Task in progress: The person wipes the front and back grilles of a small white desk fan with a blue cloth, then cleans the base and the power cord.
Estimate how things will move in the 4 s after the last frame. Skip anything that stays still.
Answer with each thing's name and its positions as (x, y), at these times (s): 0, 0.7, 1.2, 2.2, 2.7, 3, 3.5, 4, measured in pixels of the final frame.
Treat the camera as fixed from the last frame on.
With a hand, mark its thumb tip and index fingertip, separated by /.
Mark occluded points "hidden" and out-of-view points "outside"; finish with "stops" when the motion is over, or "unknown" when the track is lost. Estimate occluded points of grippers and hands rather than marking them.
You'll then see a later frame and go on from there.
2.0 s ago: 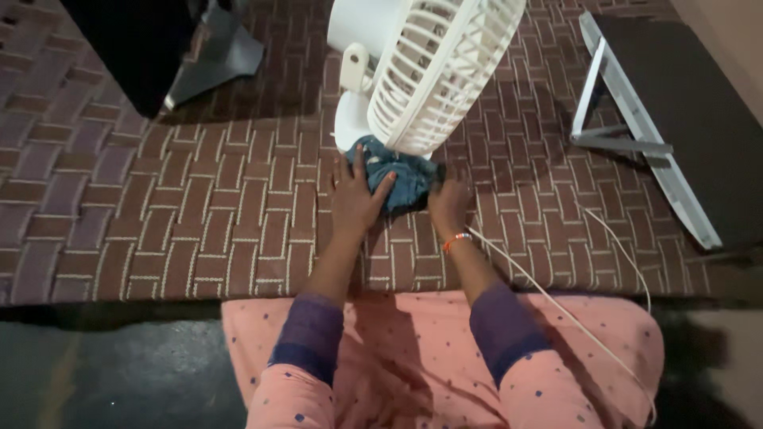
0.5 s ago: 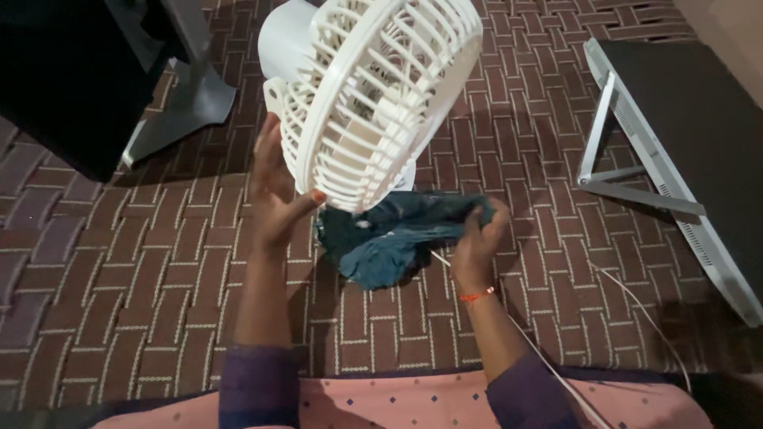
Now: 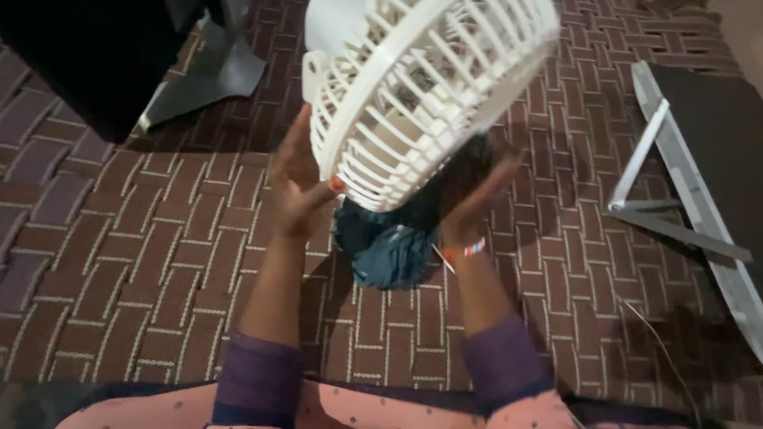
small white desk fan: (411, 89) (418, 99) (418, 89) (418, 87) (429, 88) (428, 87) (425, 93) (415, 90)
blue cloth: (391, 236) (391, 236) (377, 235) (372, 236) (459, 200) (388, 238) (499, 190) (461, 213)
left hand: (342, 184)/(311, 106) (348, 195)/(315, 118) (340, 192)/(314, 113) (356, 192)/(328, 114) (364, 193)/(340, 113) (367, 195)/(340, 117) (366, 198)/(342, 115) (356, 197)/(330, 118)
right hand: (464, 153)/(487, 143) (469, 153)/(475, 141) (457, 152)/(490, 141) (415, 211)/(417, 187) outside (441, 141)/(464, 116) (642, 52)/(657, 31) (551, 73)/(541, 60)

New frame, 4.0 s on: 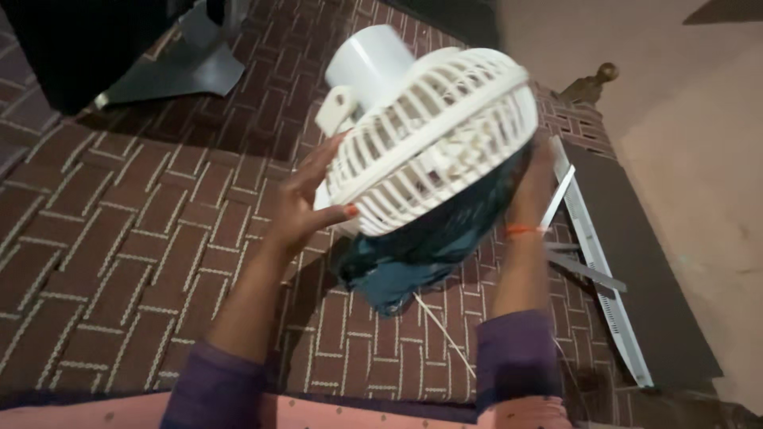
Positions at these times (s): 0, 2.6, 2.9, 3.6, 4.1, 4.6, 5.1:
small white desk fan: (423, 131) (382, 205) (341, 209) (402, 240) (362, 254) (324, 272) (332, 258)
blue cloth: (435, 244) (402, 288) (406, 289) (443, 268) (442, 294) (422, 314) (439, 291)
left hand: (359, 216)/(344, 141) (342, 195)/(381, 142) (384, 127)/(347, 107) (451, 175)/(422, 163) (364, 255)/(334, 238) (301, 344)/(258, 305) (329, 297)/(280, 186)
right hand: (526, 139)/(518, 127) (429, 241)/(429, 233) (444, 248)/(440, 238) (448, 256)/(445, 240) (393, 312)/(397, 294) (348, 373)/(352, 353) (379, 267)/(379, 258)

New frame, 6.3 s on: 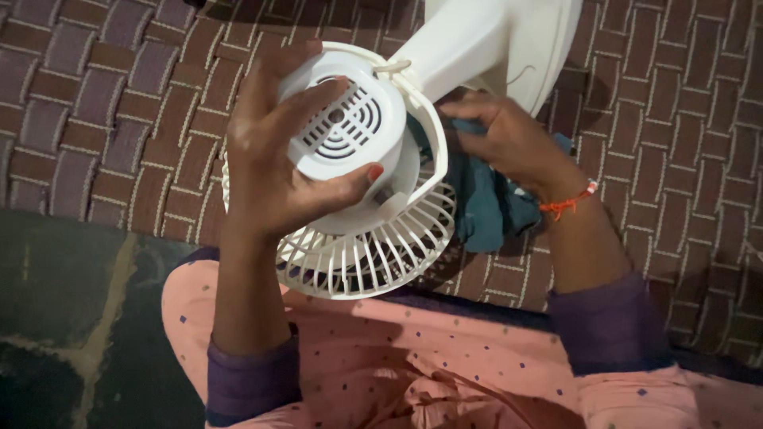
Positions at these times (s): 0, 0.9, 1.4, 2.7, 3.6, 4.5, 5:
small white desk fan: (381, 143) (376, 140) (360, 133) (355, 141) (357, 138) (350, 141) (360, 137)
blue cloth: (491, 197) (483, 176) (447, 204) (495, 134) (486, 138) (573, 123) (542, 133)
left hand: (371, 170)/(340, 93) (375, 168)/(337, 86) (379, 182)/(273, 47) (303, 123)/(294, 70) (297, 118)/(294, 70) (293, 127)/(292, 74) (301, 123)/(301, 67)
right hand: (439, 136)/(425, 116) (471, 155)/(481, 129) (440, 187)/(445, 160) (498, 9)/outside (494, 45)/(477, 10) outside unknown

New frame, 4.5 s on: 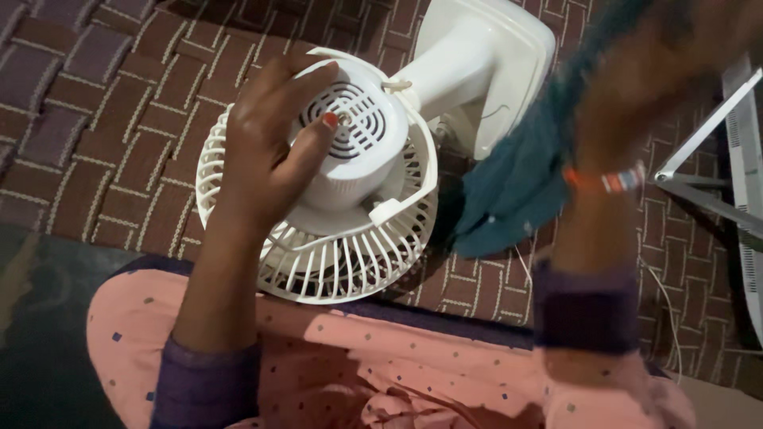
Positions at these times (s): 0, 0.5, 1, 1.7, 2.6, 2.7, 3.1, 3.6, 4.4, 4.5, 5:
small white desk fan: (358, 149) (363, 144) (366, 146) (367, 151) (375, 155) (374, 151) (369, 152) (365, 159) (377, 158) (374, 155) (370, 159)
blue cloth: (531, 161) (507, 166) (485, 172) (530, 159) (507, 181) (522, 164) (470, 174) (483, 206) (502, 203) (481, 209) (501, 196)
left hand: (326, 124)/(330, 78) (331, 122)/(336, 74) (313, 134)/(332, 75) (320, 134)/(333, 80) (326, 135)/(337, 81) (328, 134)/(340, 83) (330, 131)/(340, 75) (325, 131)/(337, 82) (332, 128)/(339, 90) (327, 128)/(338, 88) (323, 130)/(335, 94)

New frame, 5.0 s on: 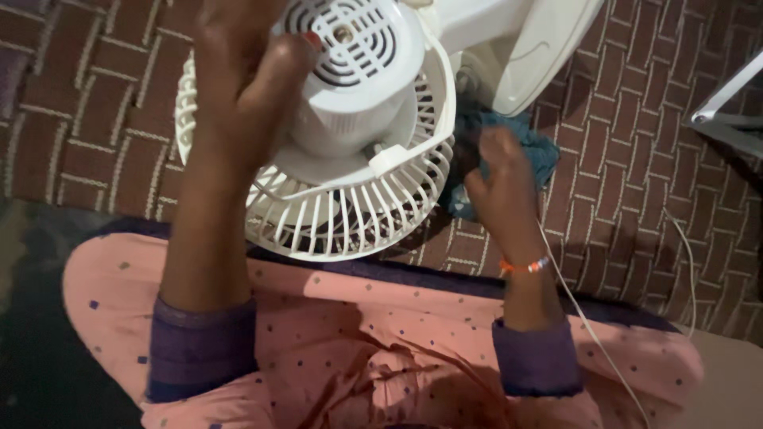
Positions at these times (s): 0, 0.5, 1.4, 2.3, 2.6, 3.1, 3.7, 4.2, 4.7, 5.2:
blue cloth: (507, 149) (485, 161) (491, 173) (483, 171) (489, 168) (482, 162) (481, 149) (493, 179) (495, 167) (494, 161)
left hand: (298, 52)/outside (308, 54)/(320, 24) (297, 56)/(307, 44) (307, 53)/(313, 49) (300, 52)/(315, 43) (314, 46)/(322, 42) (302, 51)/(315, 43) (311, 58)/(316, 49) (303, 51)/(317, 54) (312, 60)/(316, 58)
right hand: (473, 173)/(474, 149) (469, 137)/(473, 112) (471, 151)/(480, 132) (478, 159)/(475, 137) (475, 160)/(472, 143) (480, 129)/(471, 116) (473, 116)/(471, 99) (463, 207)/(466, 191) (436, 178)/(449, 154) (447, 200)/(456, 186)

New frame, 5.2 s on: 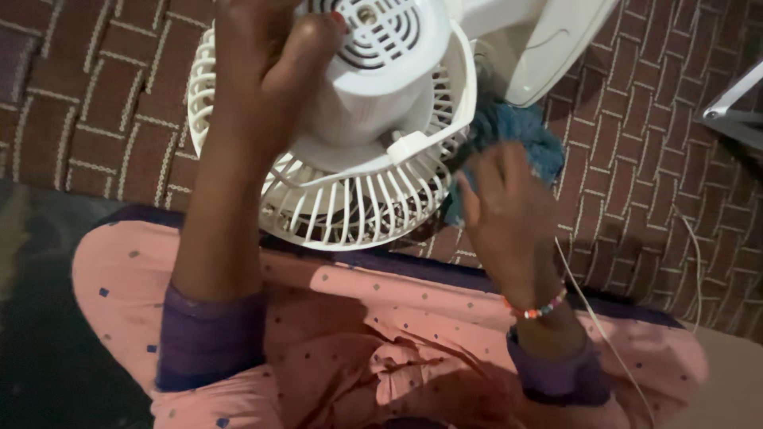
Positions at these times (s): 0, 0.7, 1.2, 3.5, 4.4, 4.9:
small white desk fan: (376, 83) (367, 83) (367, 83) hidden (419, 35) (479, 70)
blue cloth: (513, 143) (510, 141) (473, 188) (522, 137) (519, 133) (511, 124)
left hand: (325, 27)/(329, 25) (320, 9)/(316, 27) outside/(304, 24) unknown
right hand: (461, 183)/(471, 169) (475, 147)/(480, 130) (354, 251)/(369, 244) (418, 172)/(435, 149) (553, 141)/(572, 140) (547, 131)/(566, 130)

